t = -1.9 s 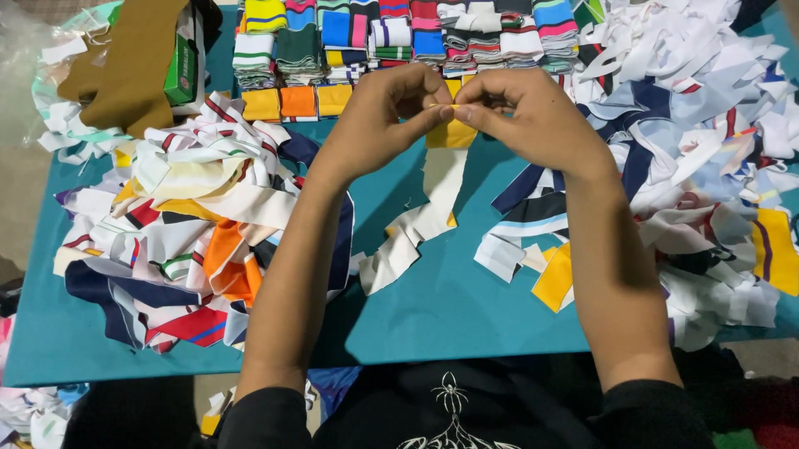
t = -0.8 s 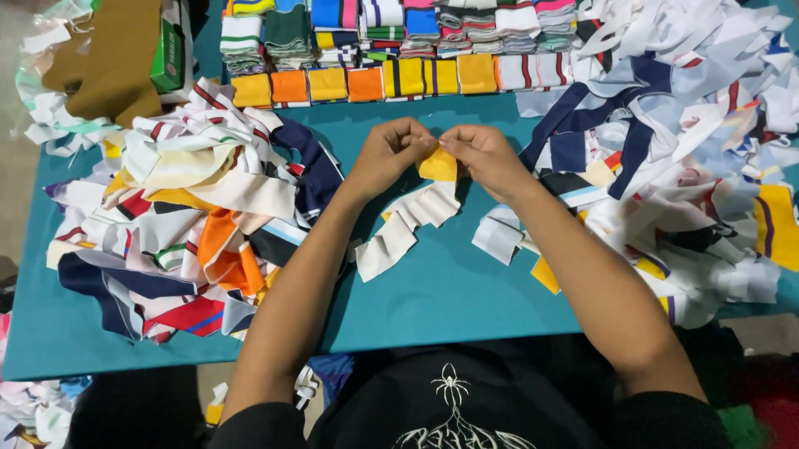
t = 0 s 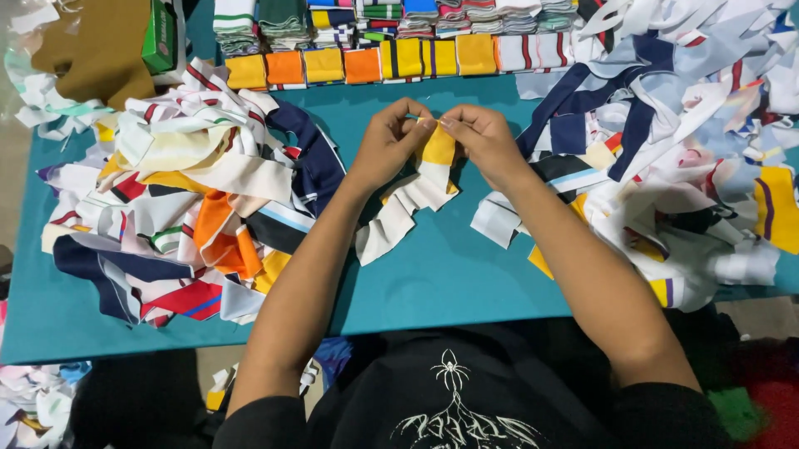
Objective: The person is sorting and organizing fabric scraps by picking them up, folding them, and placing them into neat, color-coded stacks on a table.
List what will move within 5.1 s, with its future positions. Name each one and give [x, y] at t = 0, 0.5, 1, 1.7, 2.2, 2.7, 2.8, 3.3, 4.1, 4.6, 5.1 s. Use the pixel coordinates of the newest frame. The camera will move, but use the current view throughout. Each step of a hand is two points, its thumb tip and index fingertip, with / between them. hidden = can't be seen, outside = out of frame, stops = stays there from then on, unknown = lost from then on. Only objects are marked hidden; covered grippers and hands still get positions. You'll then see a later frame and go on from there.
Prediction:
yellow and white fabric strip: [428, 182] [429, 181] [430, 181] [431, 180] [440, 172] [440, 170] [440, 170] [431, 174] [434, 165] stops
left hand: [431, 122]/[434, 122] [433, 123]/[435, 119] [431, 120]/[434, 127] [434, 121]/[435, 121] [432, 120]/[429, 116] [435, 134]/[435, 122] [434, 135]/[435, 123] [409, 125]/[433, 120] [436, 122]/[434, 121] [435, 130]/[436, 118] [421, 123]/[435, 116]
right hand: [444, 119]/[438, 125] [444, 119]/[439, 125] [445, 117]/[438, 129] [445, 120]/[437, 130] [439, 124]/[437, 126] [442, 120]/[438, 116] [441, 124]/[436, 117] [454, 125]/[441, 124] [446, 116]/[440, 114] [437, 124]/[431, 110] [453, 126]/[446, 114]

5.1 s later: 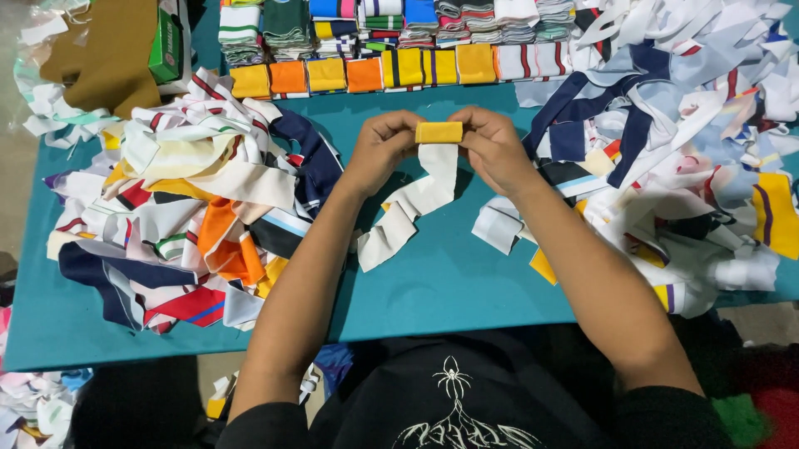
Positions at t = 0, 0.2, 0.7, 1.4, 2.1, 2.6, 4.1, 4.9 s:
yellow and white fabric strip: [437, 170] [436, 182] [437, 180] [438, 178] [435, 166] [433, 164] [483, 121] [446, 152]
left hand: [422, 132]/[435, 125] [422, 125]/[434, 129] [439, 137]/[431, 107] [439, 132]/[437, 133] [438, 137]/[436, 129] [428, 129]/[432, 118] [433, 209]/[415, 218] [433, 129]/[432, 129]
right hand: [453, 134]/[446, 122] [458, 130]/[441, 127] [440, 133]/[434, 134] [445, 128]/[438, 135] [444, 128]/[437, 124] [446, 128]/[441, 119] [537, 64]/[539, 62] [448, 116]/[444, 112]

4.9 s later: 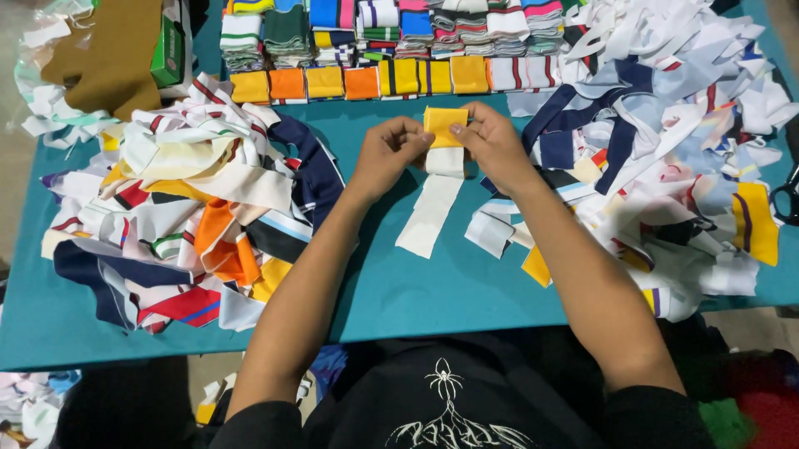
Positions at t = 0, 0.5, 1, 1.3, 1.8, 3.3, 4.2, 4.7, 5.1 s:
right hand: [447, 124]/[443, 120] [441, 139]/[434, 129] [444, 140]/[438, 124] [459, 140]/[444, 134] [450, 126]/[438, 119] [451, 138]/[445, 131] [441, 135]/[434, 134] [438, 137]/[433, 137] [446, 133]/[439, 123]

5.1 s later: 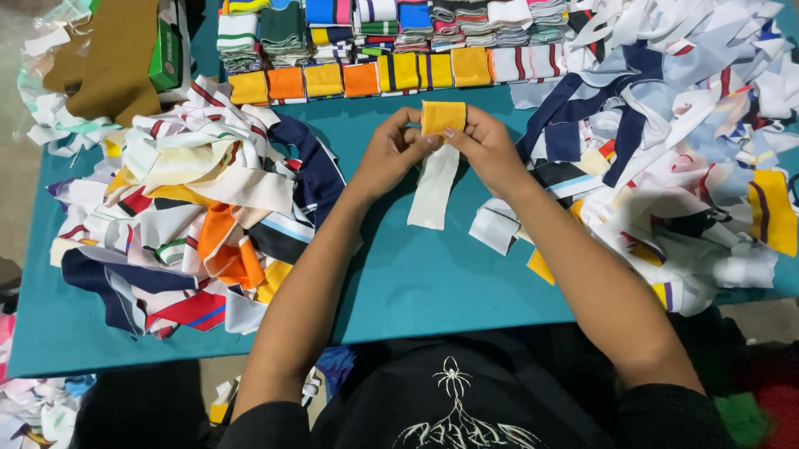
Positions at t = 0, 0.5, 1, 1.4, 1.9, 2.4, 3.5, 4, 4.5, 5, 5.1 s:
yellow and white fabric strip: [441, 145] [437, 147] [435, 151] [436, 147] [434, 130] [440, 144] [460, 111] [544, 46] [540, 51] stops
left hand: [437, 137]/[432, 127] [419, 137]/[433, 131] [436, 142]/[434, 125] [433, 128]/[430, 123] [428, 124]/[430, 125] [412, 132]/[429, 127] [427, 126]/[429, 117] [426, 130]/[430, 129] stops
right hand: [442, 128]/[434, 117] [450, 137]/[440, 126] [443, 128]/[434, 117] [441, 129]/[435, 121] [434, 132]/[430, 130] [462, 134]/[443, 127] [478, 104]/[476, 96] [558, 38]/[560, 44] [560, 47]/[568, 64] [560, 45]/[578, 34] [555, 44]/[568, 33]

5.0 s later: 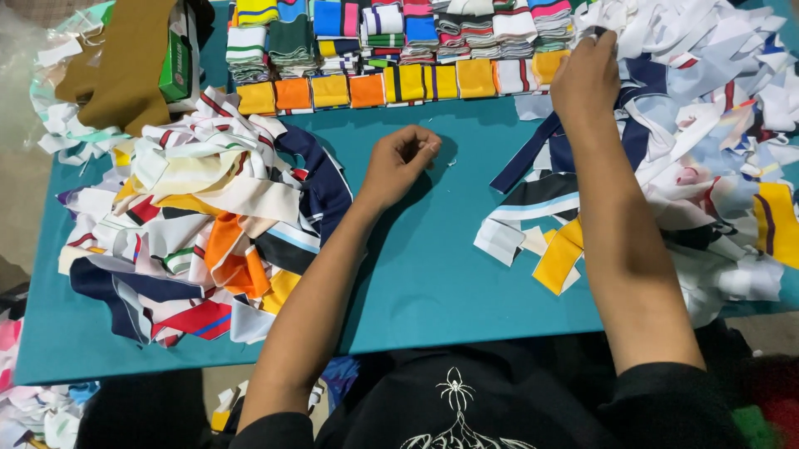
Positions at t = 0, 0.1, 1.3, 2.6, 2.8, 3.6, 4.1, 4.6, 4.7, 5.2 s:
folded yellow and white fabric strip: [476, 77] [476, 77] [476, 77] [468, 100] [455, 120] [438, 120] [444, 135] [446, 121] stops
left hand: [435, 143]/[440, 146] [436, 144]/[441, 146] [439, 144]/[442, 151] [458, 124]/[444, 86] [459, 120]/[455, 105] [436, 124]/[433, 115] [439, 128]/[444, 112] [446, 130]/[440, 111] [438, 123]/[437, 111] [444, 130]/[435, 96]
right hand: [567, 55]/[585, 45] [563, 54]/[575, 44] [476, 79]/[463, 67] [471, 88]/[467, 82] [460, 101]/[452, 102] [439, 119]/[437, 112] [467, 109]/[449, 105] [453, 110]/[451, 103] [455, 113]/[449, 109] [457, 122]/[452, 113]

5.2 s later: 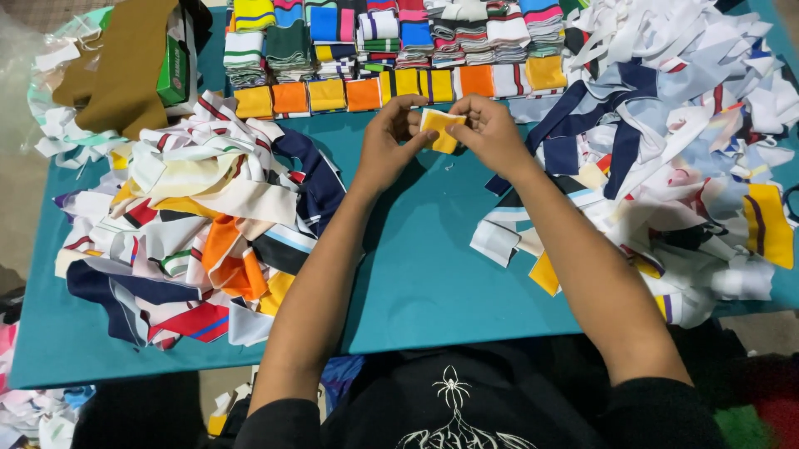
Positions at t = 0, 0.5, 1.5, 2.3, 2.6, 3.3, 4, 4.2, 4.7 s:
folded yellow and white fabric strip: [441, 130] [448, 139] [467, 81] stops
long navy fabric strip: [559, 110] [559, 110] [559, 110] [559, 110] [559, 110] [557, 108] [400, 104] [393, 101] [405, 95]
left hand: [438, 134]/[430, 101] [441, 135]/[434, 102] [430, 126]/[432, 117] [435, 130]/[436, 127] [439, 139]/[439, 133] [447, 146]/[444, 141] [401, 73]/[402, 101] [383, 62]/[382, 93] [298, 57]/[309, 51]
right hand: [451, 126]/[446, 117] [446, 128]/[443, 120] [482, 65]/[484, 62] [504, 59]/[496, 62] [512, 177]/[505, 171] [514, 155]/[512, 158] [419, 130]/[419, 122] [418, 129]/[421, 109] [476, 132]/[504, 118]

